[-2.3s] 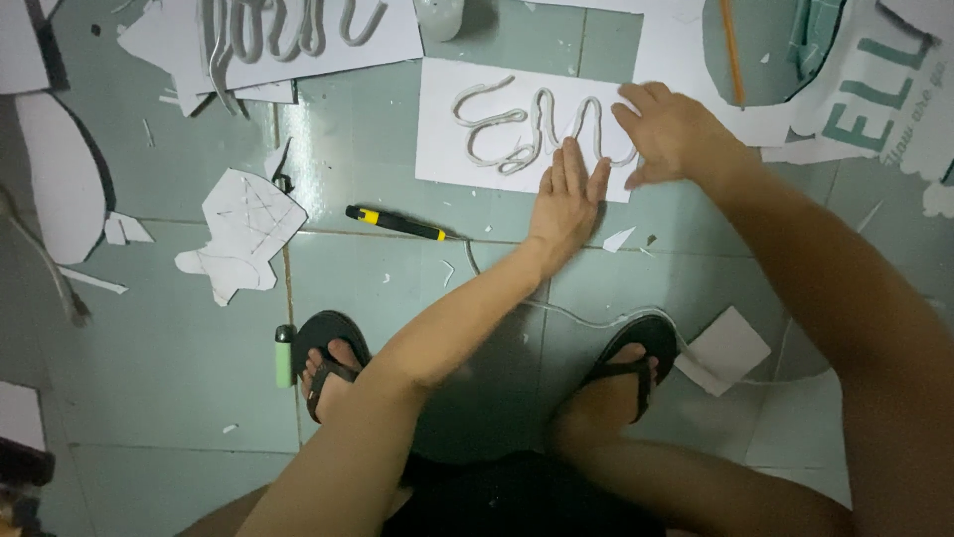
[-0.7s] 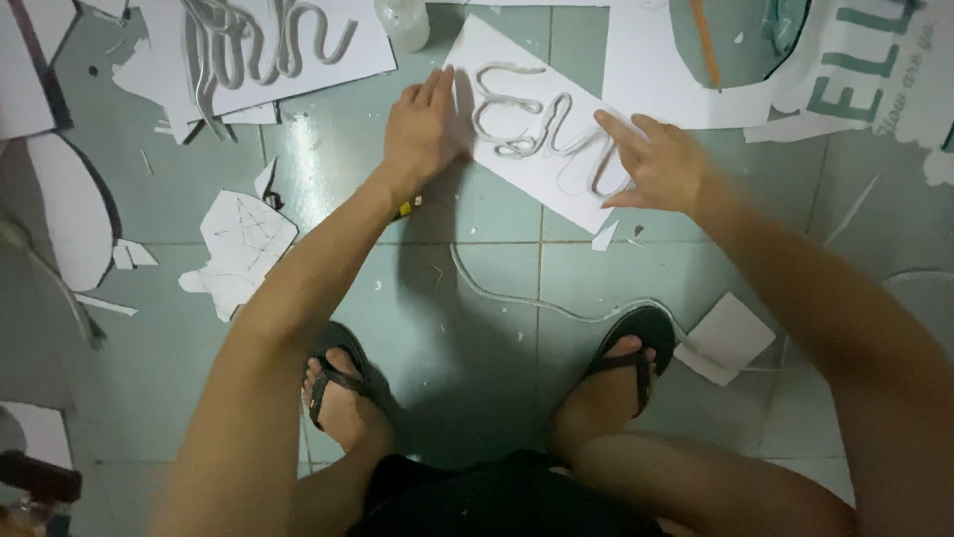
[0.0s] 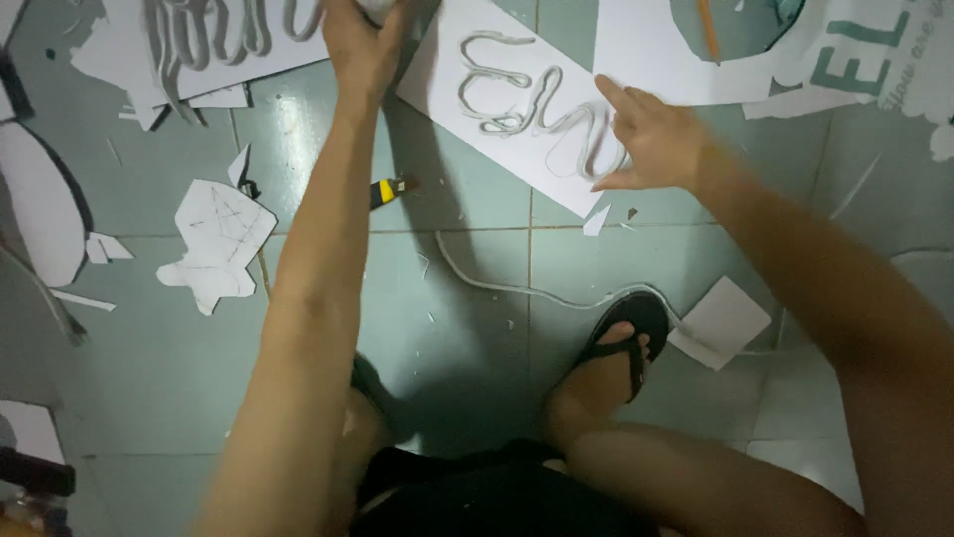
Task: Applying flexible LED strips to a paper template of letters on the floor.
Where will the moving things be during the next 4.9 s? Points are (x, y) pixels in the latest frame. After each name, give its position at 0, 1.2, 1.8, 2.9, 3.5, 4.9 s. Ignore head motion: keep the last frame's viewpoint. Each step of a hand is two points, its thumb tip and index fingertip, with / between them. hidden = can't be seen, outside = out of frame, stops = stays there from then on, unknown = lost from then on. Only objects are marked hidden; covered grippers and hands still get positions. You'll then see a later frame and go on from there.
LED strip bent into short word: (534, 107) (528, 108) (529, 100) (532, 108) (546, 110) (555, 112)
translucent glue bottle: (376, 7) (501, 162) (522, 150) (343, 78) stops
left hand: outside (506, 186)/(495, 134) (529, 171)/(520, 125) (346, 114)/(249, 65) (548, 85)/(539, 54) (556, 125)/(547, 61)
right hand: (601, 185)/(628, 128) (598, 124)/(595, 118) (592, 128)/(591, 123) (595, 148)/(574, 147) (596, 149)/(579, 140) (595, 112)/(602, 123)

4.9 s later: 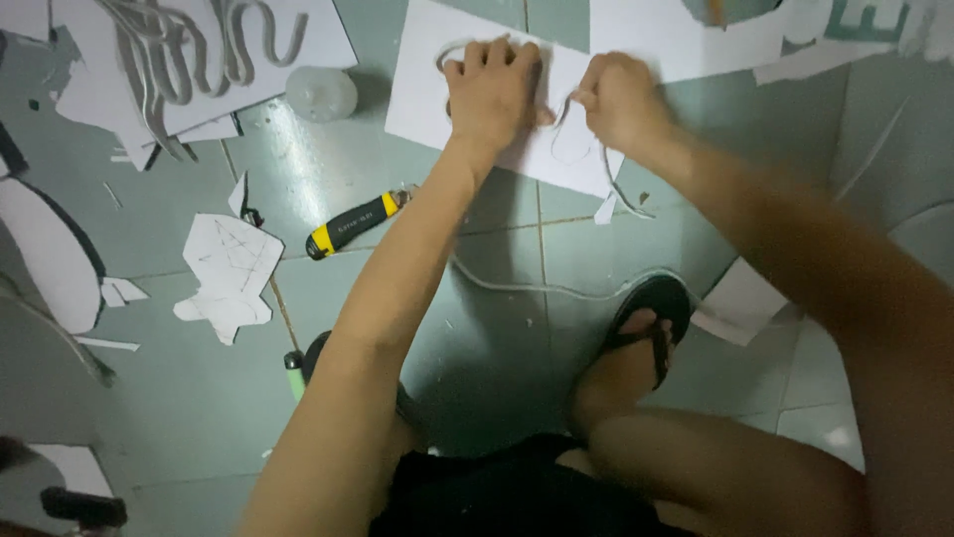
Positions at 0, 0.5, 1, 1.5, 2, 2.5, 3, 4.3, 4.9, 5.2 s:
left hand: (546, 114)/(529, 49) (558, 114)/(524, 58) (533, 67)/(532, 45) (549, 106)/(543, 37) (560, 119)/(536, 34) (553, 115)/(564, 52) (555, 112)/(568, 71) (575, 72)/(545, 60) (554, 64)/(568, 65) (561, 56)/(568, 48)
right hand: (585, 97)/(593, 108) (582, 91)/(594, 99) (578, 86)/(609, 109) (581, 83)/(592, 72) (607, 100)/(614, 101) (589, 78)/(601, 96) (585, 78)/(596, 92) (587, 122)/(591, 121) (588, 125)/(583, 105) (580, 138)/(579, 110)

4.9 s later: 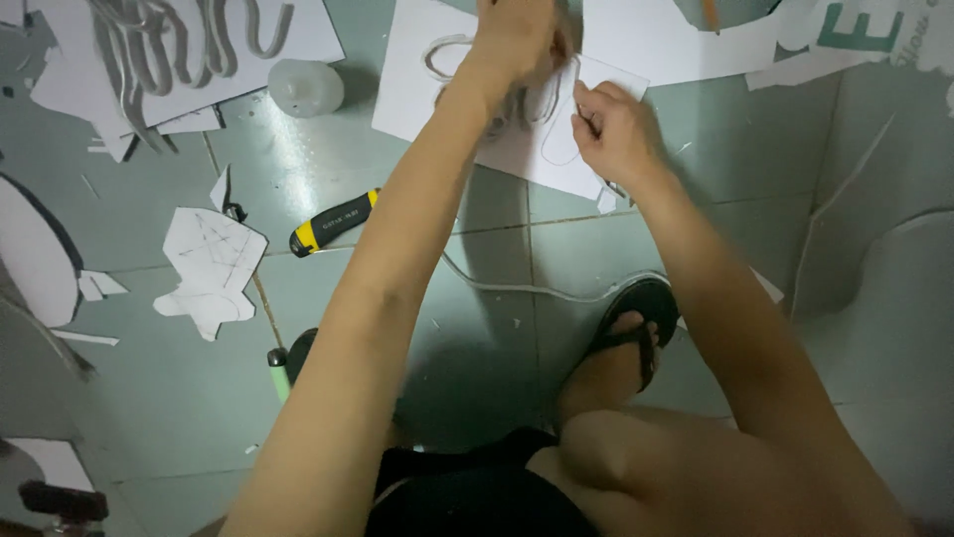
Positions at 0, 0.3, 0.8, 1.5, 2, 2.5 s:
left hand: (546, 55)/(561, 56) (554, 47)/(561, 39) (575, 16)/(576, 57) (572, 78)/(570, 62) (563, 77)/(563, 56) (415, 97)/(386, 72)
right hand: (580, 118)/(575, 97) (571, 132)/(571, 103) (583, 137)/(566, 113) (581, 137)/(574, 117) (572, 140)/(563, 126) (576, 146)/(561, 110)

